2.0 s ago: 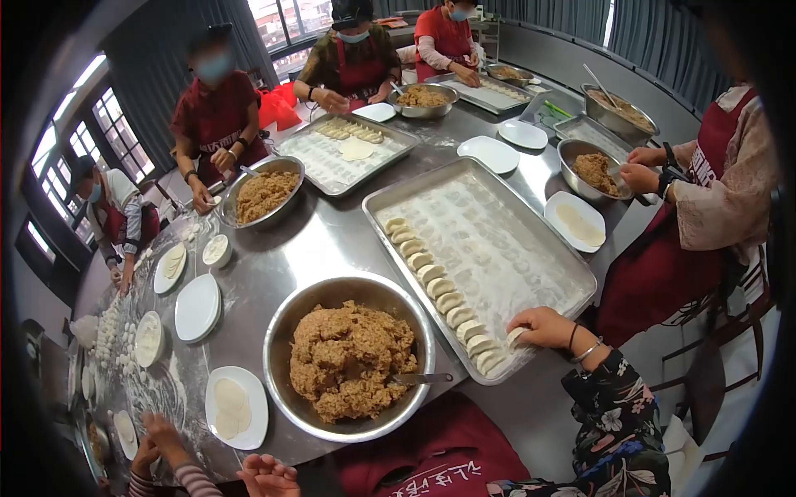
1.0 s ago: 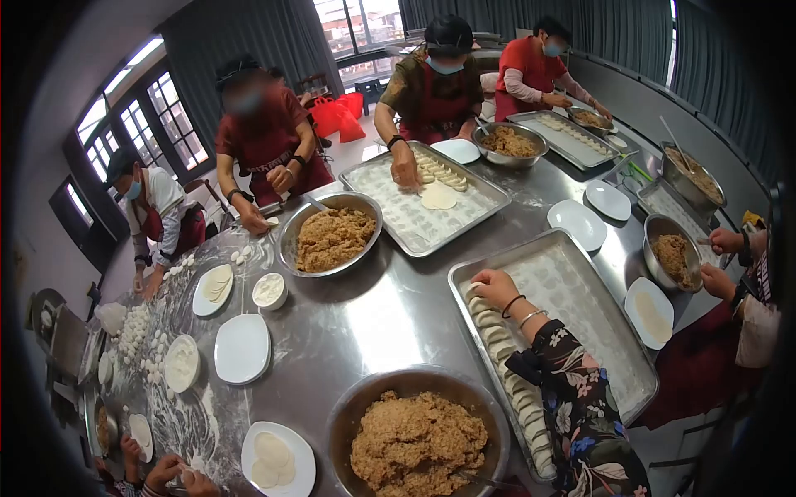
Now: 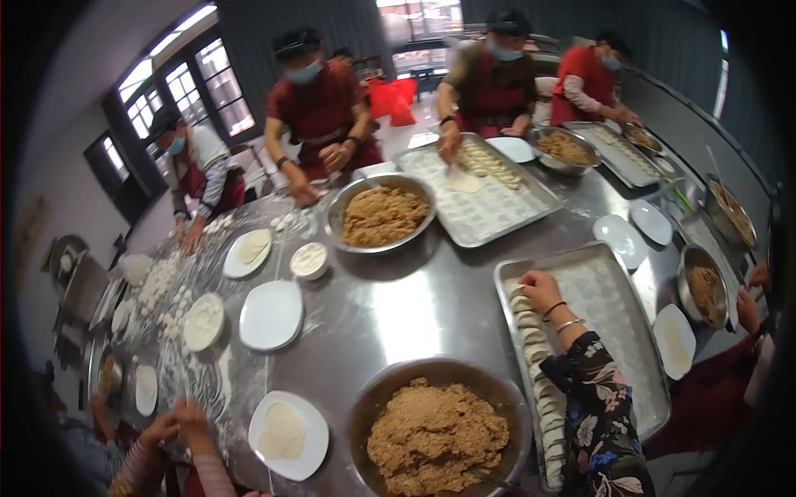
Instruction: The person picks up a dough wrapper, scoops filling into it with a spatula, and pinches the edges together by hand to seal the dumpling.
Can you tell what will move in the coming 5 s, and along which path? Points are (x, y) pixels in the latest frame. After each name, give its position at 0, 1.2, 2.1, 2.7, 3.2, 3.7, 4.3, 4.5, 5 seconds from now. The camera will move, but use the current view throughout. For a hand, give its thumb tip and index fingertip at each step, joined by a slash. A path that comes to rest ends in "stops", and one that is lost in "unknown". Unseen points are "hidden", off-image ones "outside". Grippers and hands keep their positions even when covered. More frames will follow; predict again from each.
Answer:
round dough wrapper: (284, 426) (284, 426) (283, 423) (267, 446) (351, 482) outside outside outside (387, 495)
metal spatula: hidden (506, 485) (498, 483) (488, 492) outside outside outside outside hidden
left hand: outside/(255, 496) (262, 439)/(260, 436) (267, 439)/(261, 431) (258, 457)/(251, 444) outside/(330, 491) outside outside outside outside/(376, 493)
right hand: (524, 288)/(524, 285) outside/(547, 495) outside/(513, 494) outside outside outside outside outside outside

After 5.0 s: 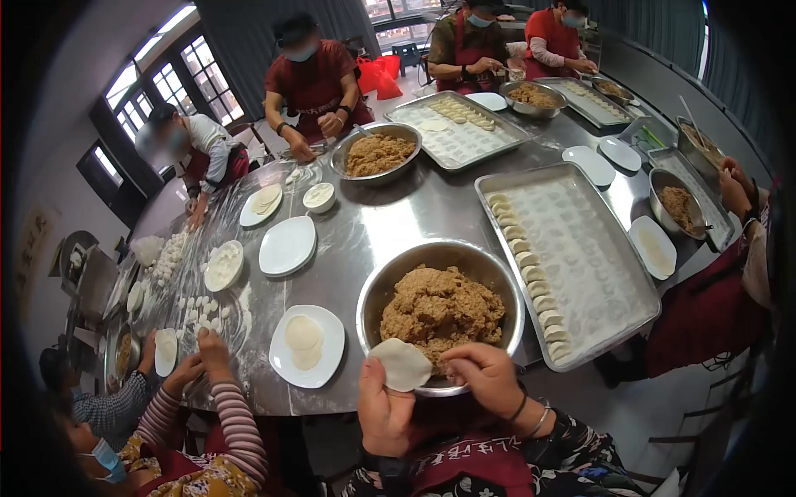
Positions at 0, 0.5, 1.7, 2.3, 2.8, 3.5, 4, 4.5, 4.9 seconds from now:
round dough wrapper: (400, 365) (385, 356) (390, 369) (348, 394) (350, 398) (348, 398) (353, 400) (346, 400) (363, 401)
metal spatula: hidden hidden hidden (487, 350) (478, 335) (494, 343) (482, 350) (483, 344) (483, 354)
left hand: (373, 360)/(390, 347) (370, 358)/(369, 334) (374, 372)/(373, 348) (334, 394)/(335, 378) (339, 398)/(341, 385) (334, 400)/(338, 388) (337, 401)/(341, 390) (324, 403)/(335, 390) (339, 403)/(353, 388)
right hand: (454, 362)/(444, 357) (417, 421)/(399, 363) (470, 379)/(474, 318) (490, 364)/(487, 346) (505, 359)/(498, 346) (522, 371)/(517, 360) (501, 384)/(489, 371) (511, 358)/(503, 350) (509, 366)/(501, 359)

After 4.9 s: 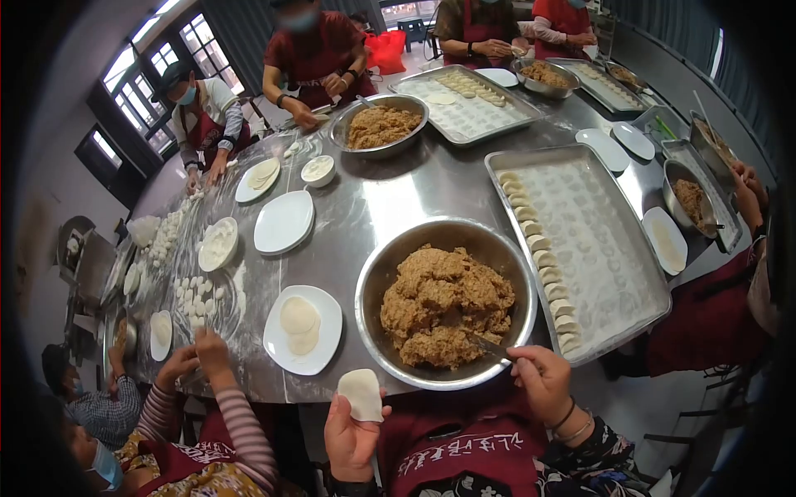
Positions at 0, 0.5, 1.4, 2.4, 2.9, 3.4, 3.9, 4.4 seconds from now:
round dough wrapper: (361, 395) (407, 396) (376, 399) (385, 390) (414, 366) (400, 374) (411, 381) (410, 384)
metal spatula: (494, 349) (497, 355) (499, 356) (497, 345) (443, 383) (451, 379) (461, 379) (454, 375)
left hand: (335, 397)/(350, 380) (385, 398)/(409, 378) (351, 397)/(369, 381) (350, 391)/(380, 371) (366, 366)/(413, 343) (347, 374)/(397, 350) (364, 378)/(411, 356) (362, 382)/(409, 361)
right hand: (521, 362)/(512, 354) (525, 360)/(514, 355) (531, 351)/(521, 351) (533, 341)/(522, 338) (484, 425)/(462, 417) (510, 394)/(500, 385) (503, 369)/(492, 368) (502, 359)/(491, 358)

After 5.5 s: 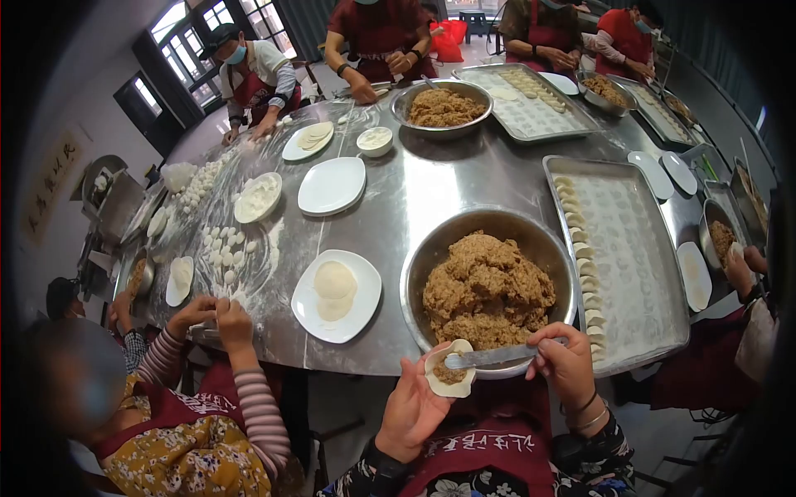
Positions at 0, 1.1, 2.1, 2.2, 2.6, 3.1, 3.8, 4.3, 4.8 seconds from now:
round dough wrapper: (450, 369) (462, 368) (480, 379) (478, 377) (477, 382) (476, 375) (480, 377) stops
metal spatula: (495, 355) (559, 330) stops
left hand: (403, 358)/(451, 343) (411, 355)/(464, 344) (492, 399)/(484, 357) (489, 396)/(483, 361) (489, 395)/(481, 360) (486, 388)/(476, 358) (491, 393)/(483, 363) (491, 392)/(483, 363) (489, 391)/(489, 367)
right hand: (541, 342)/(532, 343) (582, 340)/(595, 321) (497, 388)/(504, 377) (496, 387)/(503, 376) (498, 393)/(492, 376) (497, 387)/(499, 373) (505, 380)/(508, 365) (505, 380)/(506, 370) (507, 388)/(512, 380)

